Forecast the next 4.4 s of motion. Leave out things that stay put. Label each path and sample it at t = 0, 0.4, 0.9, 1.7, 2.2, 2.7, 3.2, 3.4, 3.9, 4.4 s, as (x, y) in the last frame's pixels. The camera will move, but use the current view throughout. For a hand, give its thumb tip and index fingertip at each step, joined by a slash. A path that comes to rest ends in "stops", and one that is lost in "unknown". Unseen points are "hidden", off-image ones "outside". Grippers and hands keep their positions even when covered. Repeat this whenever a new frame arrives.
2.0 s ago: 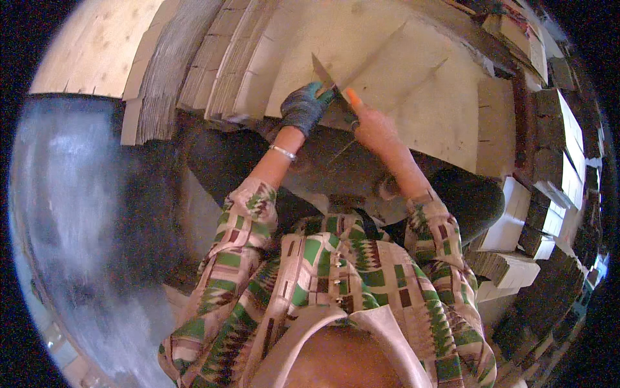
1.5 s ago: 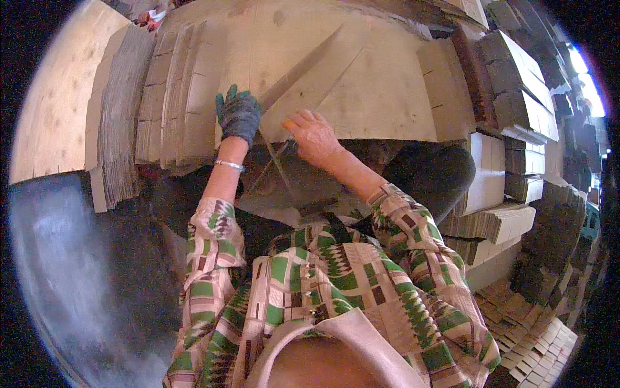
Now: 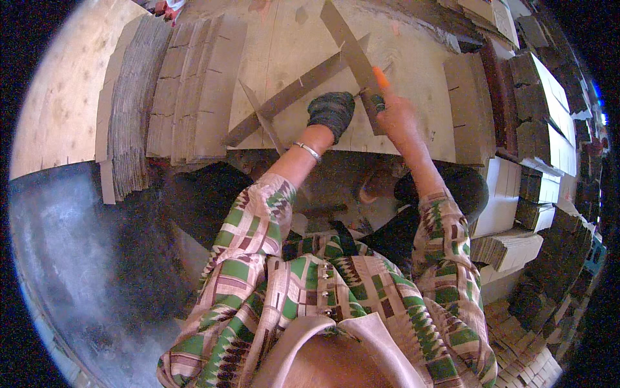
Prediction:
long slotted cardboard strip: (294, 92) (278, 105) (271, 113) (314, 81) (292, 94) (292, 94) (292, 94) (292, 94) (298, 90) (275, 66)
long slotted cardboard strip: (355, 97) (330, 122) (330, 122) (330, 122) (338, 114) (333, 116) (336, 114) (335, 114) (325, 125) (271, 68)
short slotted cardboard strip: (265, 124) (265, 124) (265, 124) (265, 124) (265, 124) (265, 124) (265, 124) (265, 124) (292, 162) hidden
short slotted cardboard strip: (356, 63) (356, 67) (348, 76) (359, 81) (359, 81) (359, 81) (359, 81) (359, 81) (352, 70) hidden
short slotted cardboard strip: (470, 107) (470, 107) (470, 107) (471, 107) (352, 75) (329, 84) (331, 82) (324, 83) (325, 98) hidden
green and grey work glove: (331, 112) (307, 83) (301, 85) (296, 125) (310, 127) (312, 129) (315, 127) (314, 129) (271, 118) (255, 103)
left hand: (349, 103)/(346, 104) (327, 71)/(319, 63) (314, 73)/(310, 76) (330, 117)/(313, 93) (329, 121)/(325, 120) (335, 117)/(328, 121) (337, 115)/(329, 121) (336, 117)/(328, 123) (303, 96)/(277, 81) (266, 88)/(267, 89)
right hand: (382, 108)/(379, 69) (384, 121)/(379, 78) (370, 117)/(365, 82) (481, 137)/(488, 126) (379, 131)/(380, 89) (361, 139)/(357, 96) (362, 139)/(355, 98) (360, 139)/(350, 99) (373, 119)/(378, 85) (313, 102)/(309, 99)

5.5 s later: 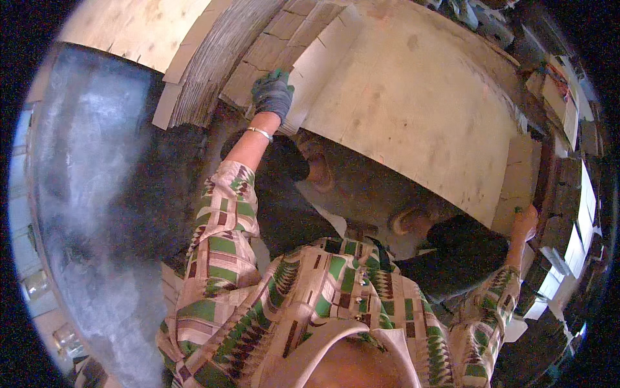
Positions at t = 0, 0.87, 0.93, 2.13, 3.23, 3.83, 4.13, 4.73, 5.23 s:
long slotted cardboard strip: (295, 60) (424, 132) (404, 135) (404, 135) (421, 135) (414, 140) (406, 143) stops
short slotted cardboard strip: (518, 184) (404, 125) (401, 125) (397, 140) (360, 121) stops
long slotted cardboard strip: hidden hidden hidden (403, 109) (383, 100) (383, 100) (361, 107) (361, 111) (366, 107)
short slotted cardboard strip: hidden (523, 183) (523, 183) (523, 183) (533, 167) (453, 110) (448, 109) (437, 109) (434, 111)
green and grey work glove: (273, 94) (371, 142) (361, 132) (348, 122) (395, 133) (404, 135) (386, 101) stops
left hand: (292, 89)/(284, 74) (392, 143)/(392, 130) (385, 133)/(379, 113) (378, 116)/(365, 97) (421, 139)/(415, 129) (428, 133)/(420, 127) (406, 98)/(398, 99) (403, 97)/(398, 98) (415, 97)/(403, 94)
right hand: (521, 211)/(529, 207) (411, 159)/(413, 124) (415, 159)/(418, 122) (413, 159)/(413, 122) (526, 193)/(533, 188) (444, 149)/(462, 123) (444, 153)/(459, 122) (440, 147)/(447, 110) (439, 138)/(441, 104)

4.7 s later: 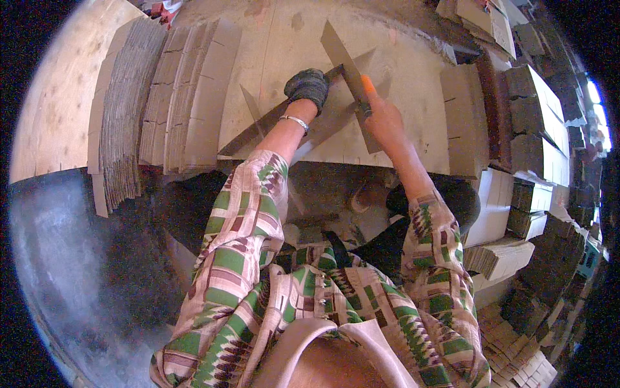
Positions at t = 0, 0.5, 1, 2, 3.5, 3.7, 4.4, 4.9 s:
long slotted cardboard strip: (329, 131) (329, 131) (349, 117) (328, 122) (330, 136) (297, 94) hidden hidden
long slotted cardboard strip: (281, 113) (281, 110) (294, 102) (294, 102) (314, 96) (300, 93) (223, 88) (223, 88)
short slotted cardboard strip: (354, 82) (352, 85) (359, 87) (367, 82) (371, 81) hidden hidden hidden
short slotted cardboard strip: (465, 118) (465, 118) (465, 118) (469, 105) (340, 118) hidden hidden hidden
green and grey work glove: (307, 88) (307, 87) (325, 126) (298, 135) (289, 125) (277, 124) (203, 100) (329, 140)
left hand: (320, 80)/(317, 82) (332, 77)/(319, 77) (346, 122)/(342, 123) (318, 129)/(314, 130) (310, 114)/(296, 99) (293, 106)/(292, 106) (208, 73)/(204, 58) (346, 118)/(351, 114)
right hand: (371, 116)/(366, 78) (367, 108)/(359, 74) (376, 108)/(368, 77) (471, 128)/(481, 125) (376, 116)/(384, 97) (314, 99)/(308, 100) (300, 96)/(291, 101) (350, 100)/(345, 104)

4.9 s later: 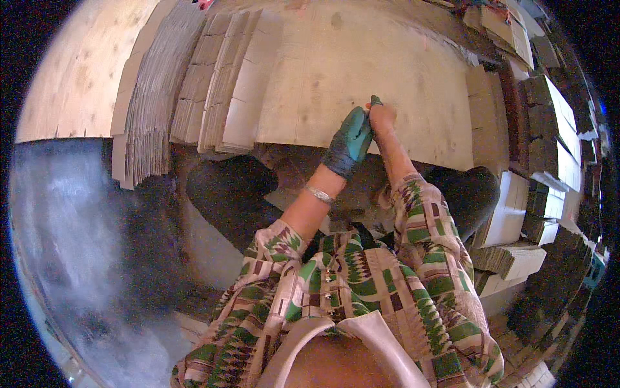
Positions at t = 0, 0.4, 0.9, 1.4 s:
green and grey work glove: (350, 141) (336, 127) (380, 127) (388, 116)
left hand: (367, 119)/(373, 116) (339, 97)/(352, 91) (335, 130)/(344, 130) (341, 109)/(346, 119)
right hand: (371, 103)/(365, 106) (349, 94)/(353, 101) (384, 93)/(398, 81) (354, 128)/(360, 114)

